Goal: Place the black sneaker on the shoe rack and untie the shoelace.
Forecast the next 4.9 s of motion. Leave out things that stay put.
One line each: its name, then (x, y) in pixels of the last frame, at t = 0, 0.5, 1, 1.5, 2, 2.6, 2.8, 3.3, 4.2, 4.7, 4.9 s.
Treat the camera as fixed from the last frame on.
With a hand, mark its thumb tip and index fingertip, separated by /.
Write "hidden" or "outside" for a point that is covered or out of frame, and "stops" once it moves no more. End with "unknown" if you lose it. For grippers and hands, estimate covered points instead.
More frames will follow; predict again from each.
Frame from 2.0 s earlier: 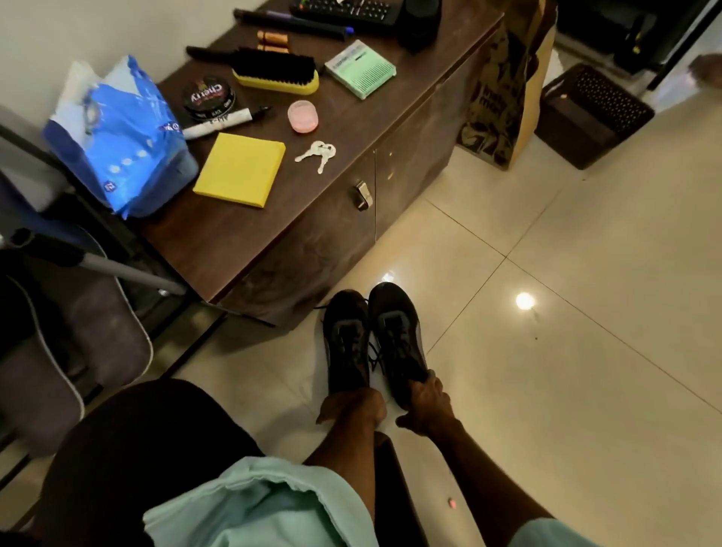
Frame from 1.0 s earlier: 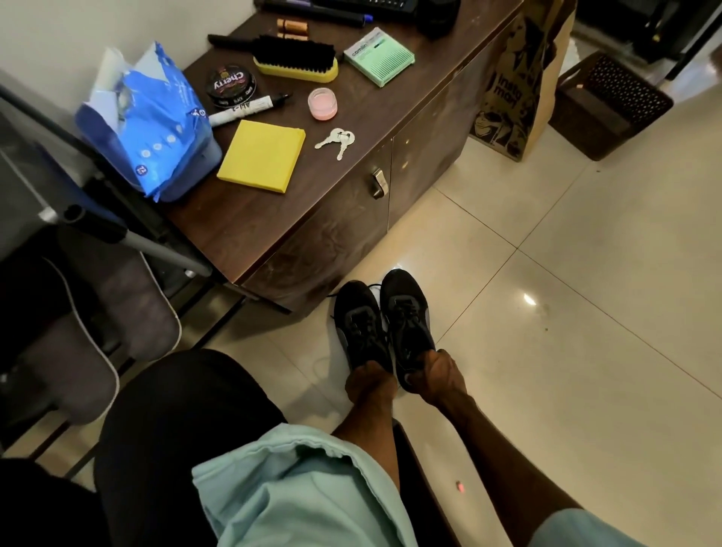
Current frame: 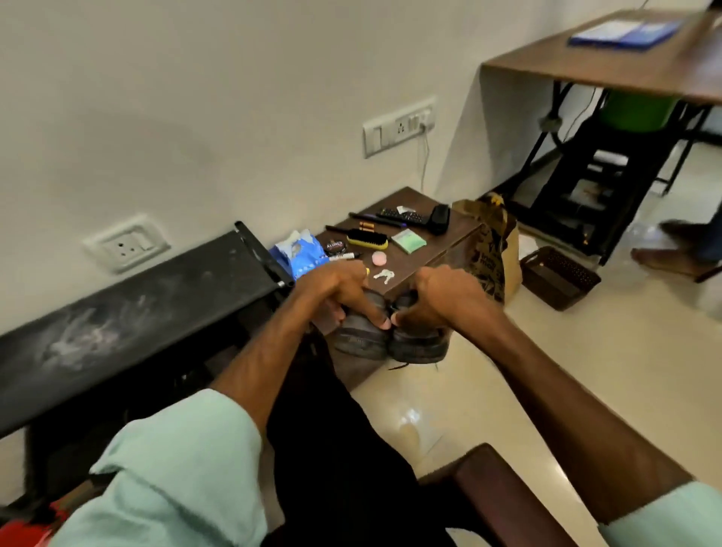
black sneaker: (363, 329) (91, 301) (78, 293) (94, 292) (83, 289) (89, 293) stops
black sneaker: (417, 333) (186, 283) (148, 252) (158, 266) (151, 265) (201, 274) (196, 274) (203, 279) (206, 285) (205, 278) (206, 277)
left hand: (387, 328)/(366, 311) (125, 285)/(92, 267) (119, 303)/(72, 303) (140, 309)/(104, 312) (150, 294)/(120, 288) (183, 268)/(162, 254) (179, 275)/(166, 264) (180, 281)/(169, 273) (183, 279)/(171, 267) (177, 270)/(162, 263) (178, 272)/(166, 267)
right hand: (388, 316)/(415, 289) (125, 268)/(192, 238) (150, 273)/(173, 256) (164, 295)/(182, 278) (154, 280)/(173, 287) (206, 270)/(199, 256) (200, 265)/(185, 253) (226, 262)/(204, 250) (204, 274)/(194, 254) (222, 263)/(209, 246) (216, 268)/(207, 249)

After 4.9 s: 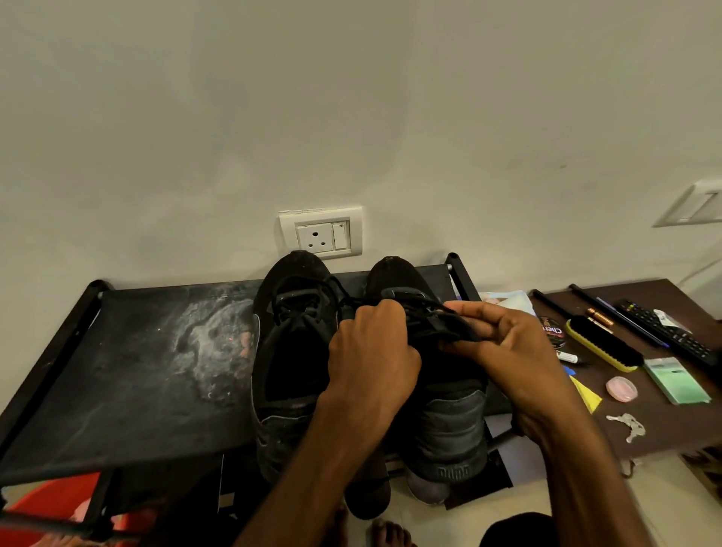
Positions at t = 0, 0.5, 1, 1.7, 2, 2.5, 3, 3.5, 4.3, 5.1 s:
left hand: (397, 336)/(397, 334) (411, 313)/(403, 324) (395, 312)/(395, 320) (400, 345)/(400, 324) (398, 342)/(404, 313) (396, 340)/(398, 331) (414, 333)/(400, 307) (421, 268)/(426, 264) (430, 276)/(447, 226) (450, 264)/(426, 283)
right hand: (447, 349)/(442, 310) (454, 317)/(440, 312) (457, 308)/(449, 320) (445, 339)/(449, 324) (454, 330)/(453, 317) (450, 328)/(446, 313) (451, 330)/(444, 310) (473, 285)/(452, 296) (442, 285)/(420, 290) (449, 293)/(443, 271)

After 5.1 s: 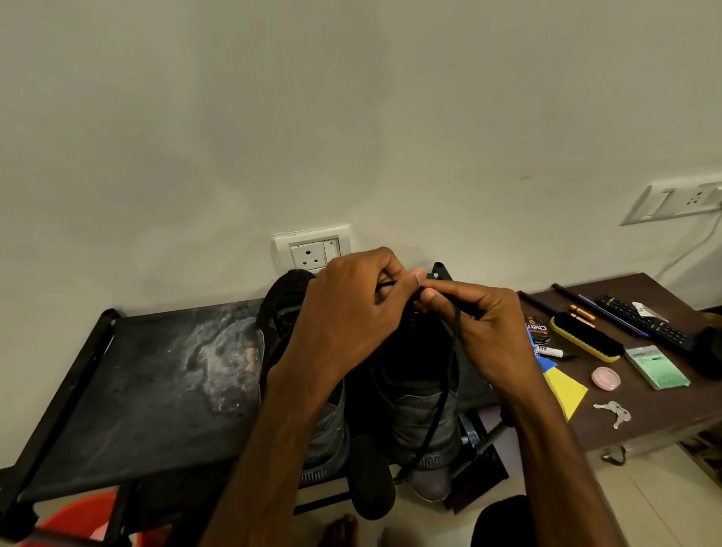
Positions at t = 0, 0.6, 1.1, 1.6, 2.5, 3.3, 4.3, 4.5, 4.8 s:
left hand: (423, 269)/(404, 287) (321, 206)/(323, 255) (385, 215)/(437, 280) (420, 290)/(428, 292) (416, 294)/(418, 278) (427, 326)/(407, 312) (387, 349)/(388, 314) (399, 343)/(385, 312) (402, 310)/(398, 298)
right hand: (427, 296)/(420, 277) (437, 292)/(429, 280) (439, 294)/(429, 282) (436, 301)/(437, 288) (482, 284)/(470, 260) (414, 342)/(419, 294) (411, 317)/(416, 318) (408, 316)/(413, 318) (408, 329)/(421, 310)

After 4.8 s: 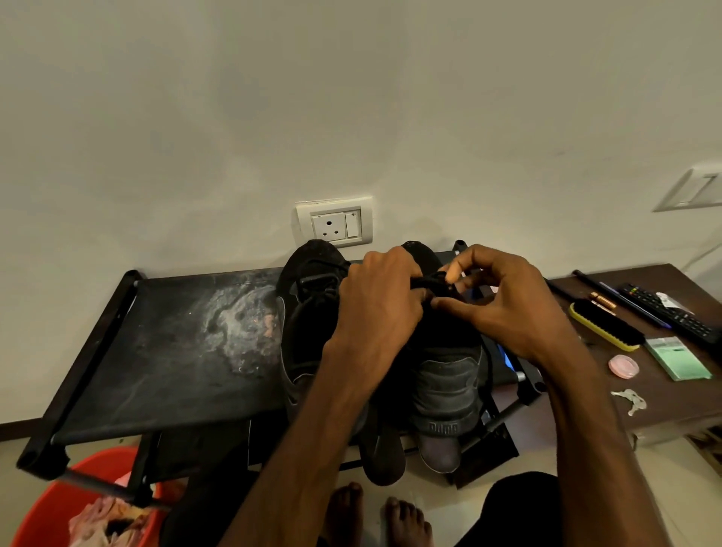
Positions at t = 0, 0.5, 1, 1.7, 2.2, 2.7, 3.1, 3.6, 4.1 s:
left hand: (427, 283)/(423, 270) (415, 277)/(420, 281) (411, 276)/(416, 283) (416, 305)/(409, 280) (410, 306)/(414, 280) (427, 297)/(417, 273) (418, 272)/(421, 268) (421, 265)/(420, 269) (415, 264)/(417, 272)
right hand: (434, 302)/(447, 282) (445, 328)/(441, 287) (446, 307)/(455, 294) (440, 290)/(444, 284) (446, 282)/(448, 281) (428, 294)/(436, 272) (460, 280)/(438, 275) (470, 296)/(455, 293) (484, 269)/(467, 266)

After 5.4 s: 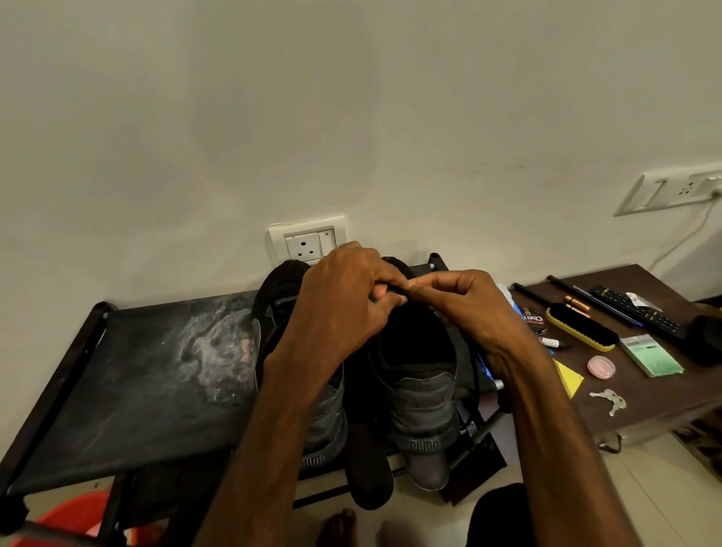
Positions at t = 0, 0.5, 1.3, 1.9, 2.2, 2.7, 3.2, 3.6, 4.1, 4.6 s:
left hand: (409, 289)/(416, 274) (399, 283)/(403, 288) (392, 276)/(392, 296) (393, 277)/(396, 300) (394, 276)/(398, 300) (399, 276)/(402, 297) (389, 292)/(381, 287) (384, 299)/(380, 304) (403, 285)/(405, 292) (411, 277)/(398, 291)
right hand: (414, 287)/(405, 286) (424, 289)/(410, 280) (409, 275)/(430, 311) (508, 223)/(500, 260) (453, 300)/(451, 301) (402, 296)/(403, 284) (433, 302)/(432, 297) (437, 309)/(436, 306) (415, 271)/(412, 293) (432, 262)/(424, 284)

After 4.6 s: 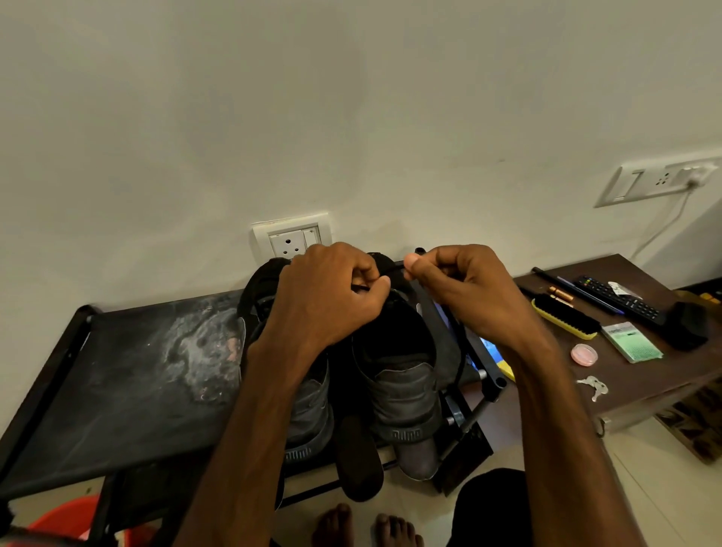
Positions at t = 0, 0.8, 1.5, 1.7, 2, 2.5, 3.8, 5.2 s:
left hand: (391, 271)/(379, 284) (361, 245)/(367, 249) (231, 206)/(245, 215) (243, 246)/(265, 237) (298, 260)/(240, 242) (392, 324)/(385, 299) (400, 286)/(396, 288) (393, 290)/(390, 281)
right hand: (411, 255)/(404, 277) (357, 284)/(361, 283) (488, 213)/(467, 237) (458, 251)/(432, 262) (411, 284)/(412, 280) (398, 323)/(389, 312) (397, 265)/(388, 267) (399, 276)/(392, 271)

